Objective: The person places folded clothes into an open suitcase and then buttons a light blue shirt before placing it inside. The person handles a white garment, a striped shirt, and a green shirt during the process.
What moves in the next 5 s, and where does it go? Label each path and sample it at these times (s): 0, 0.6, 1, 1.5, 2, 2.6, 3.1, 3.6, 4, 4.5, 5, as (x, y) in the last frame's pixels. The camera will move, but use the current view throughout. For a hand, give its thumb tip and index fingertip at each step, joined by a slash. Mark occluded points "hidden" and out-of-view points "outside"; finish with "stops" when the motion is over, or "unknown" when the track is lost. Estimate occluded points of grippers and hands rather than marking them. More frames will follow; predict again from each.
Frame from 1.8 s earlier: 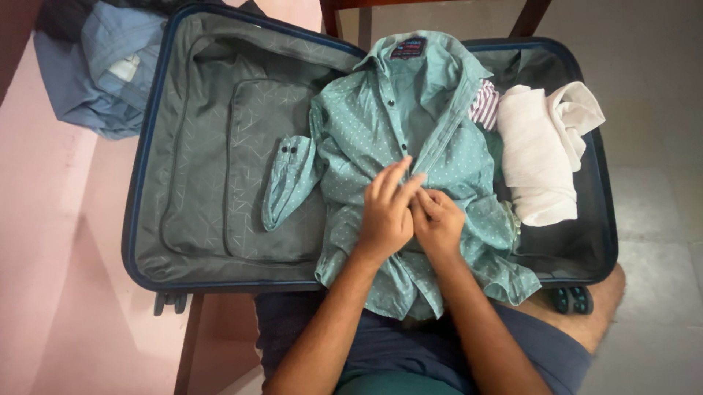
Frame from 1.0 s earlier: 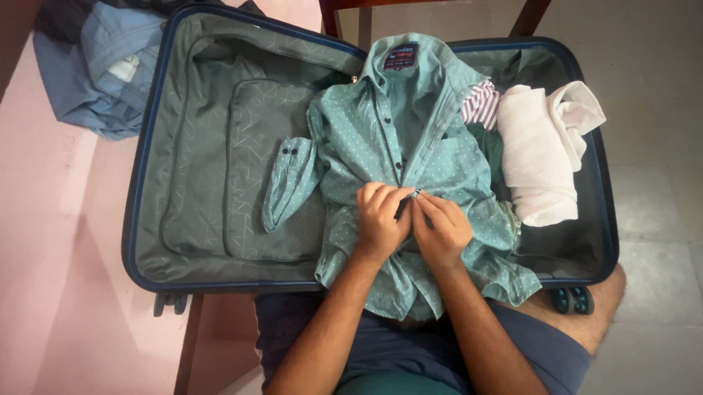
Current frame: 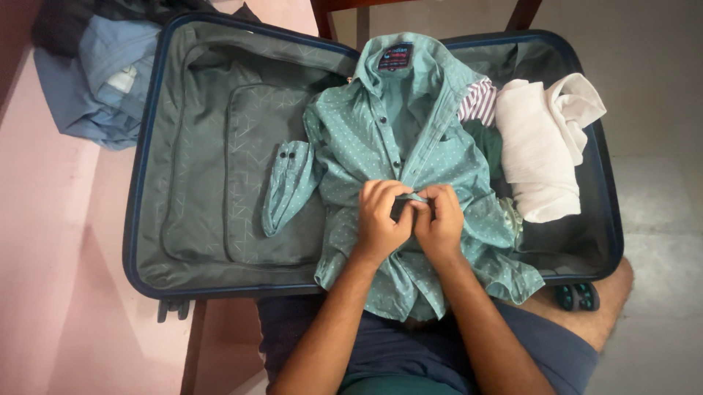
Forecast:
left hand: (410, 201)/(408, 189) (408, 195)/(411, 187) (404, 192)/(404, 182) (408, 191)/(404, 187) (403, 190)/(402, 190) (400, 194)/(405, 190) (398, 194)/(408, 170) (410, 201)/(410, 189) (413, 201)/(419, 190) (405, 195)/(398, 176) (420, 202)/(407, 190)
right hand: (418, 197)/(423, 196) (423, 195)/(421, 195) (421, 194)/(417, 189) (423, 191)/(421, 191) (421, 194)/(417, 192) (413, 197)/(420, 190) (411, 197)/(420, 190) (417, 198)/(423, 195) (418, 201)/(427, 198) (427, 200)/(437, 201) (436, 199)/(421, 189)

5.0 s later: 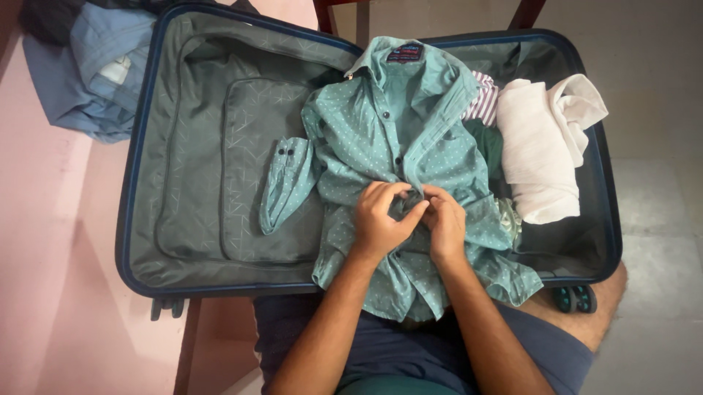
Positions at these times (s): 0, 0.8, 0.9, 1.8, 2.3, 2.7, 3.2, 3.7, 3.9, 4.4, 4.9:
light blue dotted button-up shirt: (403, 179) (403, 179) (401, 178) (400, 186) (400, 188) (400, 190) (402, 192) (401, 193) (402, 198) stops
left hand: (420, 203)/(408, 190) (407, 194)/(405, 192) (414, 205)/(407, 208) (399, 174)/(382, 179) (387, 177)/(387, 171) (400, 193)/(397, 182) (409, 191)/(405, 186) (407, 191)/(403, 187) (405, 192)/(402, 189) stops
right hand: (436, 199)/(420, 189) (421, 196)/(418, 195) (429, 190)/(421, 193) (416, 195)/(419, 192) (437, 188)/(435, 186) (432, 190)/(437, 185) (423, 191)/(421, 187) (419, 191)/(422, 187) (417, 193)/(419, 190) (415, 193)/(417, 189) (411, 198)/(419, 192)

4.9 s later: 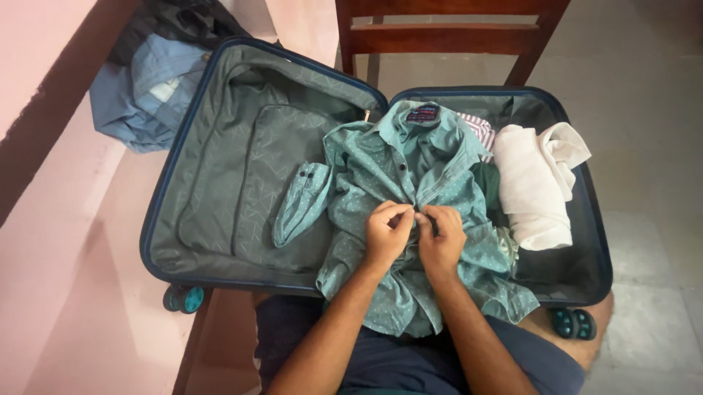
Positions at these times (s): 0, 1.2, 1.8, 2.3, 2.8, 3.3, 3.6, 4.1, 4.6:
left hand: (412, 211)/(412, 209) (422, 193)/(429, 183) (424, 197)/(424, 188) (423, 198)/(422, 190) (419, 195)/(419, 187) (423, 198)/(425, 185) (406, 184)/(391, 161) (407, 180)/(392, 160) (393, 173)/(378, 182)
right hand: (420, 214)/(427, 209) (433, 195)/(436, 193) (432, 196)/(435, 193) (430, 198)/(436, 195) (426, 199)/(430, 198) (431, 195)/(432, 190) (429, 197)/(425, 195) (428, 192)/(424, 192) (420, 212)/(424, 197)

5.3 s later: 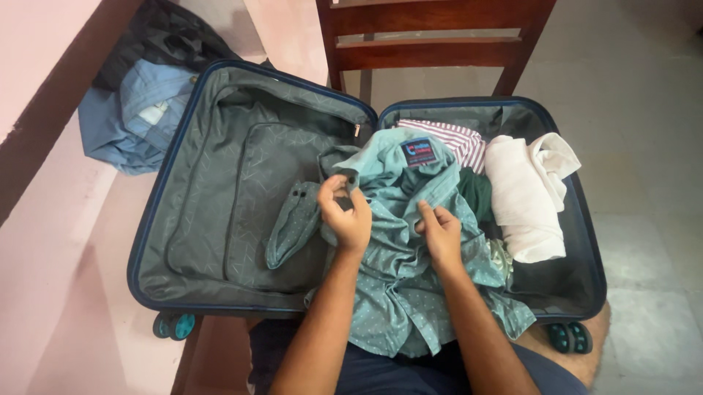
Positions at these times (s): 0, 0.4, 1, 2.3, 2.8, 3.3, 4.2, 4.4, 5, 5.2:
light blue dotted button-up shirt: (402, 239) (404, 244) (406, 250) (403, 228) (402, 230) (408, 228) (412, 241) (416, 244) (415, 244) (412, 238)
left hand: (355, 186)/(335, 178) (340, 177)/(346, 179) (364, 160)/(362, 148) (365, 149)/(361, 158) (382, 141)/(353, 127) (352, 111)/(348, 107) (383, 147)/(383, 145) (363, 141)/(366, 143) (405, 146)/(386, 121) (384, 105)/(379, 113)
right hand: (424, 207)/(422, 222) (461, 206)/(482, 201) (450, 166)/(460, 142) (436, 147)/(440, 149) (423, 173)/(433, 175) (460, 128)/(469, 117) (403, 143)/(395, 133) (427, 124)/(421, 113) (457, 116)/(448, 100) (458, 114)/(454, 105)

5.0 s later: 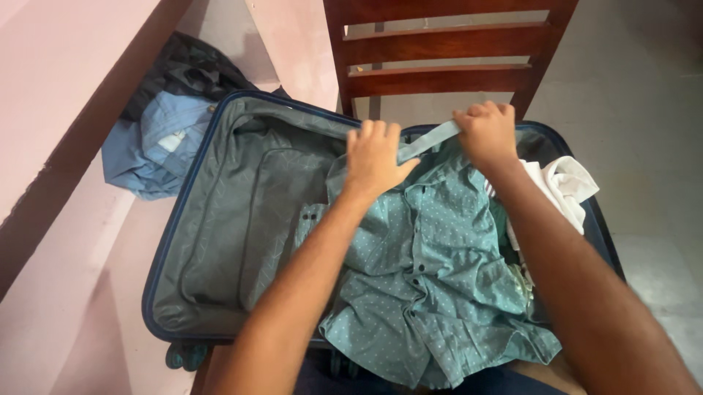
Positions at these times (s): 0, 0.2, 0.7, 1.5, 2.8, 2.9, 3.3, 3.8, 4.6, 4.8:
light blue dotted button-up shirt: (424, 259) (421, 252) (415, 244) (414, 240) (417, 245) stops
left hand: (413, 162)/(394, 138) (392, 123)/(387, 130) (386, 126)/(368, 115) (355, 206)/(342, 208) (407, 210)/(392, 198) (407, 210)/(394, 199) (403, 208)/(394, 206) (385, 207)/(373, 196) (384, 207)/(376, 203) (381, 203)/(377, 203)
right hand: (464, 132)/(455, 117) (465, 130)/(461, 122) (458, 162)/(475, 155) (496, 255)/(518, 251) (408, 213)/(420, 219) (408, 215)/(417, 223) (408, 217)/(416, 221) (412, 217)/(415, 220) stops

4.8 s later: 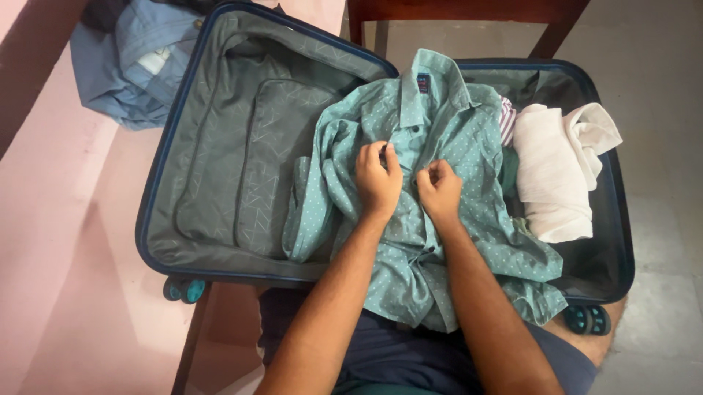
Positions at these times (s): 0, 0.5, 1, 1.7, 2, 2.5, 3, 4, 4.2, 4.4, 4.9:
left hand: (390, 148)/(386, 147) (404, 152)/(389, 145) (404, 157)/(401, 150) (398, 154)/(395, 153) (390, 148)/(388, 150) (417, 159)/(411, 162) (403, 153)/(396, 148) (419, 161)/(408, 160) (408, 152)/(402, 154) (399, 149)/(393, 150) (414, 158)/(403, 161)
right hand: (425, 170)/(427, 172) (423, 168)/(429, 165) (429, 170)/(423, 158) (430, 162)/(430, 163) (439, 164)/(436, 165) (439, 158)/(438, 158) (441, 158)/(441, 158) (447, 155)/(442, 163) (446, 155)/(444, 160) (450, 158)/(446, 156) (466, 153)/(460, 164)

